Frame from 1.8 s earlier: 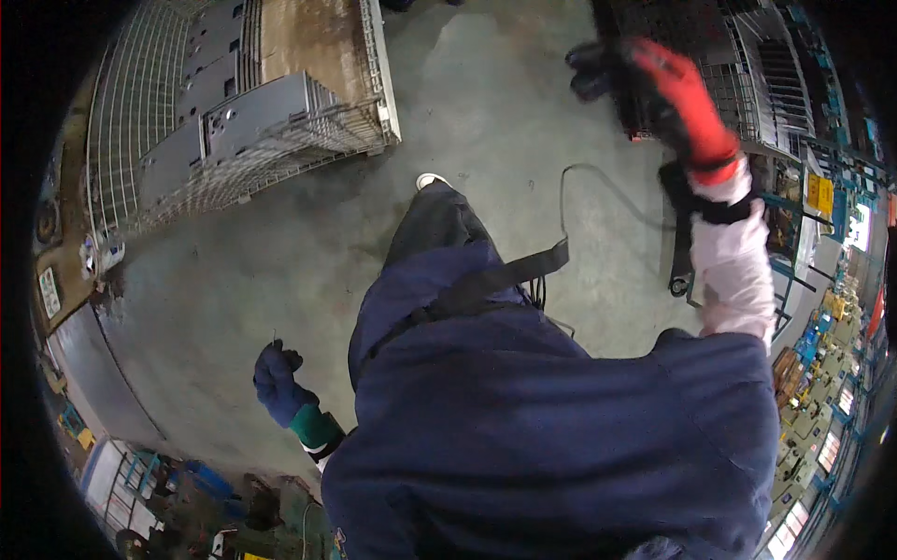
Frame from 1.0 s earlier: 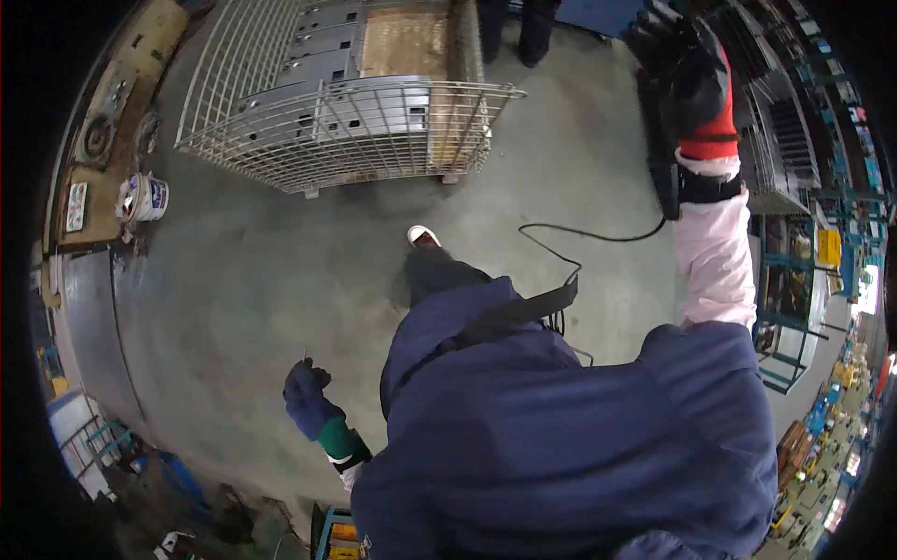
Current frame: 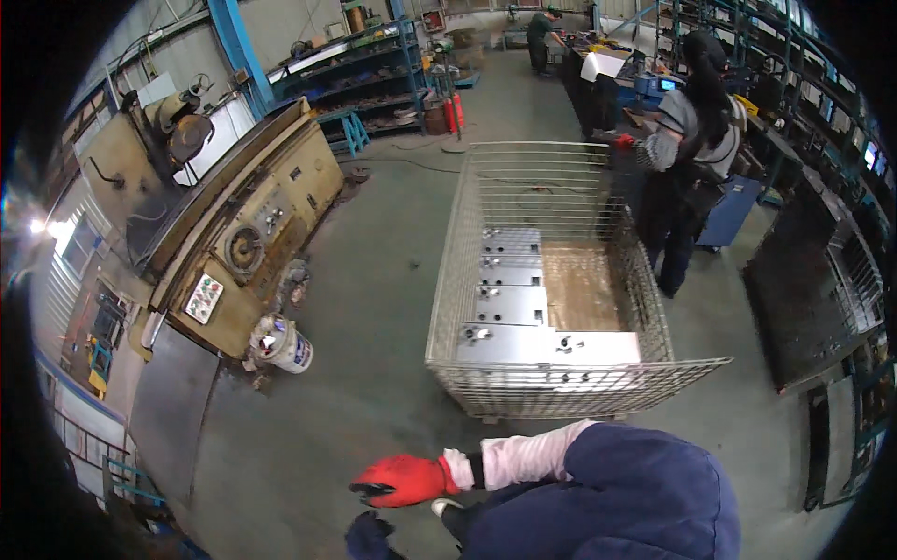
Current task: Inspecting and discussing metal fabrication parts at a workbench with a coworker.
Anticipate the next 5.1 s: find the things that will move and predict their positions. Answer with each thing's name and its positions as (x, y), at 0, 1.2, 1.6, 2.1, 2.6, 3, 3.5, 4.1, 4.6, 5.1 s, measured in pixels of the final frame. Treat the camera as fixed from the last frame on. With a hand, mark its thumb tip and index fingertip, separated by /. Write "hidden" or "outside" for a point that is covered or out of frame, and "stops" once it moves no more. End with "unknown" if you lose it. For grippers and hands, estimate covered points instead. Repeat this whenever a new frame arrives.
left hand: (378, 520)/(378, 517) (304, 289)/(307, 292) (330, 208)/(335, 212) (388, 148)/(392, 152) (435, 118)/(438, 122) (481, 90)/(484, 93) (508, 74)/(511, 77) (543, 64)/(545, 66) (543, 63)/(544, 66) (549, 52)/(550, 55)
right hand: (372, 501)/(364, 487) (310, 272)/(313, 281) (339, 200)/(340, 209) (396, 141)/(395, 149) (440, 110)/(443, 117) (493, 87)/(492, 91) (570, 39)/(570, 39) (558, 56)/(557, 58) (547, 58)/(547, 61) (553, 54)/(553, 56)

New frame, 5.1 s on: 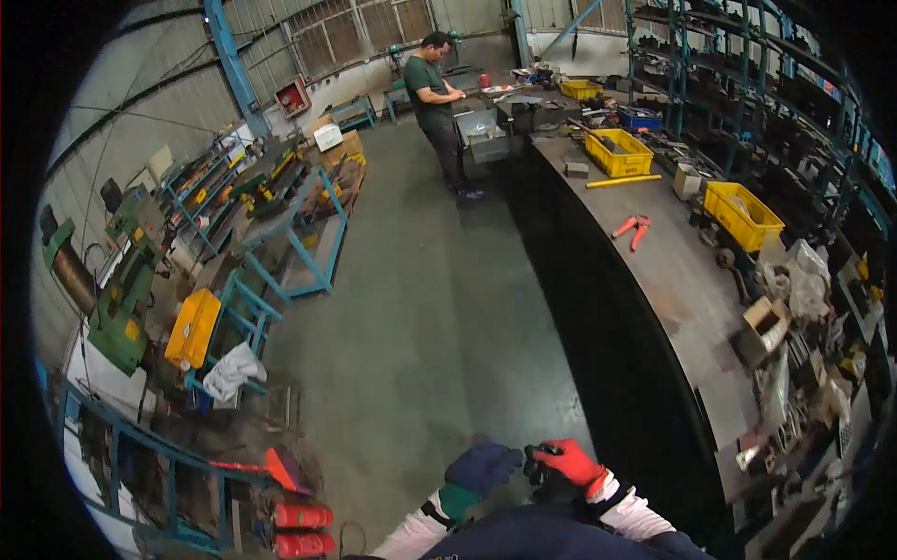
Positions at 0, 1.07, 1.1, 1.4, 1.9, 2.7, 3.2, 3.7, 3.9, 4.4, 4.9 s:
left hand: (510, 461)/(517, 457) (469, 187)/(470, 187) (467, 181)/(468, 182) (452, 166)/(452, 165) (432, 145)/(432, 144) (440, 121)/(442, 123) (449, 112)/(453, 115) stops
right hand: (533, 455)/(531, 460) (481, 185)/(480, 192) (478, 181)/(477, 187) (459, 164)/(460, 169) (439, 145)/(440, 150) (450, 130)/(453, 133) (462, 129)/(461, 133) (458, 126)/(457, 130) (458, 122)/(456, 126) (464, 116)/(460, 121) (459, 126)/(458, 129)

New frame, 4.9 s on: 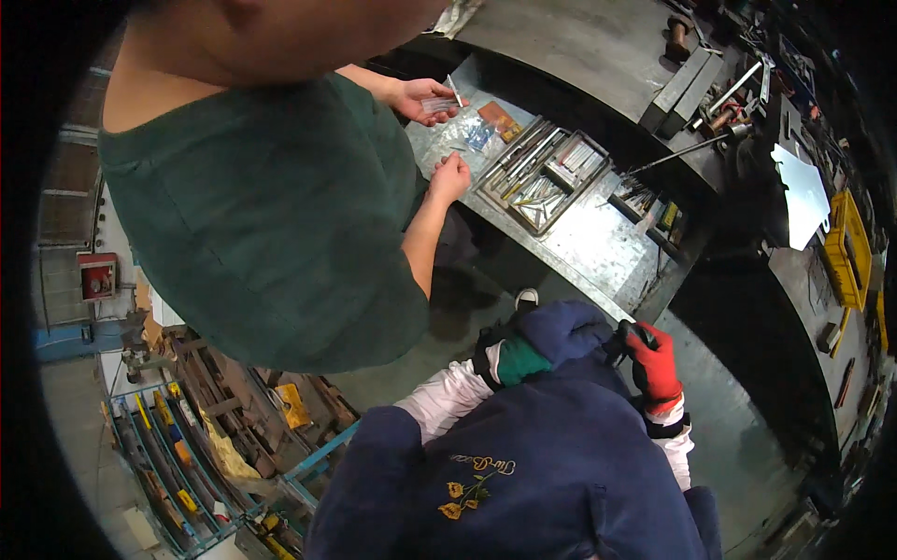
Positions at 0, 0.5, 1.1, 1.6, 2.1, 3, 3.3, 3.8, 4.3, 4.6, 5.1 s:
left hand: (607, 334)/(602, 322) (597, 336)/(597, 328) (601, 346)/(602, 332) (607, 354)/(605, 341) (608, 348)/(607, 335) (601, 345)/(603, 333) (597, 347)/(599, 332) (601, 347)/(603, 334) (599, 349)/(601, 335) (596, 330)/(599, 311) (618, 331)/(608, 320)

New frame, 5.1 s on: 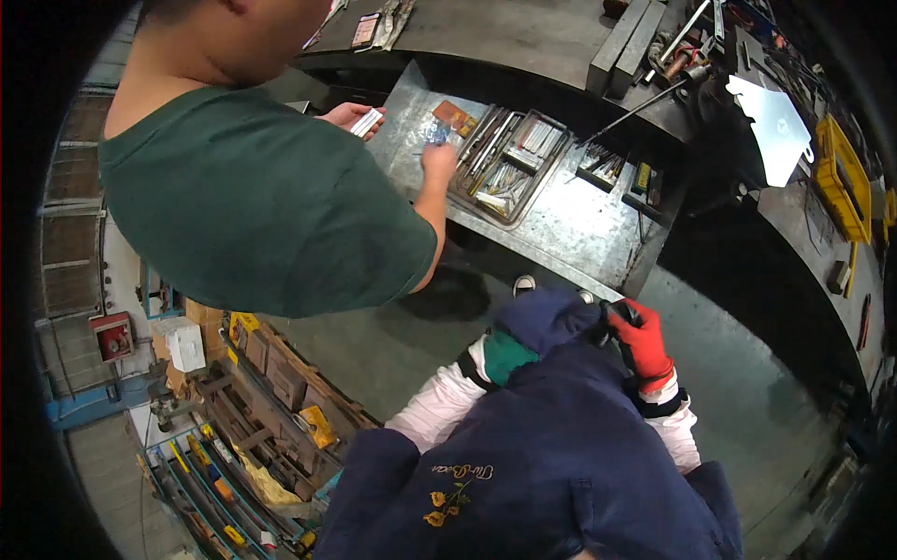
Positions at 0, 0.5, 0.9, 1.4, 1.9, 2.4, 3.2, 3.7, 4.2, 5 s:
left hand: (585, 309)/(575, 299) (592, 316)/(577, 309) (588, 324)/(577, 316) (595, 328)/(585, 318) (623, 325)/(617, 311) (620, 305)/(618, 294) (590, 280)/(596, 271) (584, 279)/(588, 272) (578, 280)/(581, 269) (579, 289)/(582, 281)
right hand: (609, 316)/(606, 314) (604, 317)/(603, 316) (601, 320)/(600, 320) (609, 323)/(605, 320) (635, 318)/(633, 323) (642, 298)/(638, 298) (627, 277)/(622, 275) (619, 277)/(614, 280) (616, 277)/(609, 277) (616, 288)/(611, 282)

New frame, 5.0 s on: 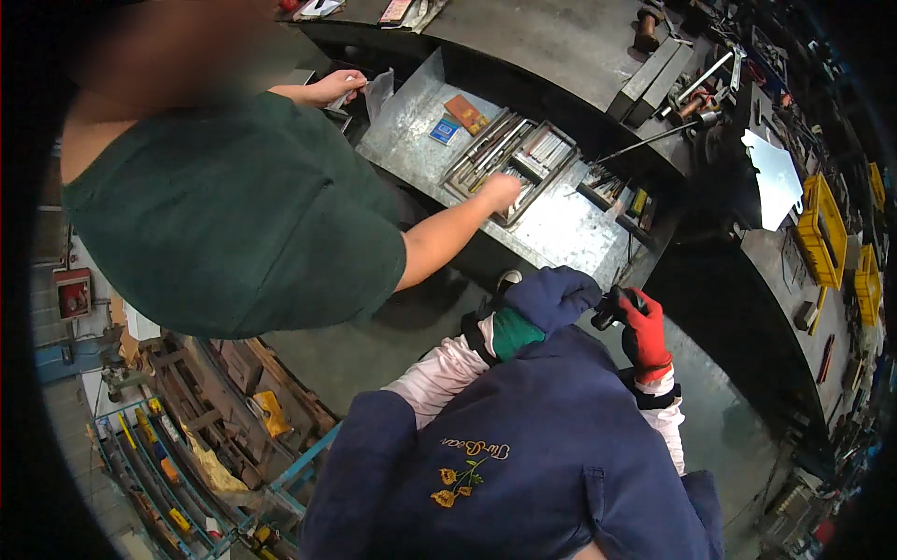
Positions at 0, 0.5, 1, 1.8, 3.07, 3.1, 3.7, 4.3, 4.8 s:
thin metal drill bit: (604, 293) (603, 283) (582, 224) (567, 218) (567, 213) (569, 215) (583, 211) (569, 232) (551, 231)
thin metal drill bit: hidden hidden hidden hidden hidden hidden (506, 212) (525, 229) (532, 239)
left hand: (589, 297)/(590, 290) (581, 291)/(584, 280) (560, 285)/(557, 276) (547, 287)/(545, 277) (527, 263)/(536, 256) (522, 257)/(534, 250) (508, 220)/(527, 202) (526, 249)/(544, 235) (519, 253)/(535, 239)
right hand: (619, 300)/(612, 294) (629, 284)/(619, 282) (607, 229)/(585, 236) (591, 215)/(564, 229) (589, 220)/(564, 228) (591, 219)/(566, 227) (605, 221)/(584, 226) (587, 234)/(568, 247) (555, 240)/(554, 243)

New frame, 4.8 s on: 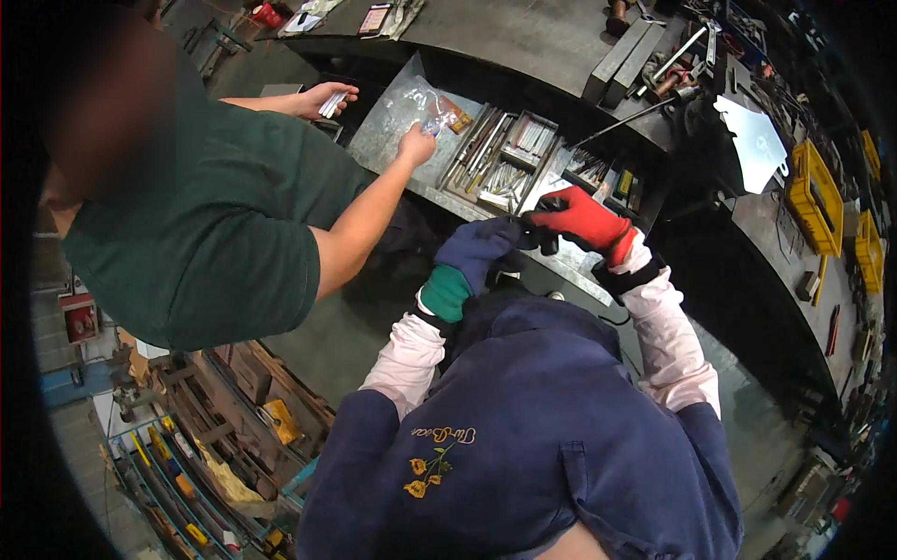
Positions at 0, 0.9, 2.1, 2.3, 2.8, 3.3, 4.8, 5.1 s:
thin metal drill bit: (530, 211) (514, 213) (514, 196) (521, 199) (536, 204) hidden hidden hidden
thin metal drill bit: (512, 220) (482, 191) (470, 214) (471, 224) (466, 232) (481, 239) hidden hidden
left hand: (499, 234)/(516, 221) (472, 211)/(481, 194) (487, 242)/(487, 220) (482, 238)/(488, 226) (473, 246)/(479, 235) (487, 258)/(495, 245) (592, 320)/(599, 318) (668, 375)/(664, 376)
right hand: (533, 219)/(534, 223) (548, 194)/(526, 206) (527, 189)/(513, 188) (550, 192)/(539, 195) (548, 181)/(534, 181) (548, 171)/(543, 175) (608, 300)/(608, 290) (677, 367)/(679, 355)

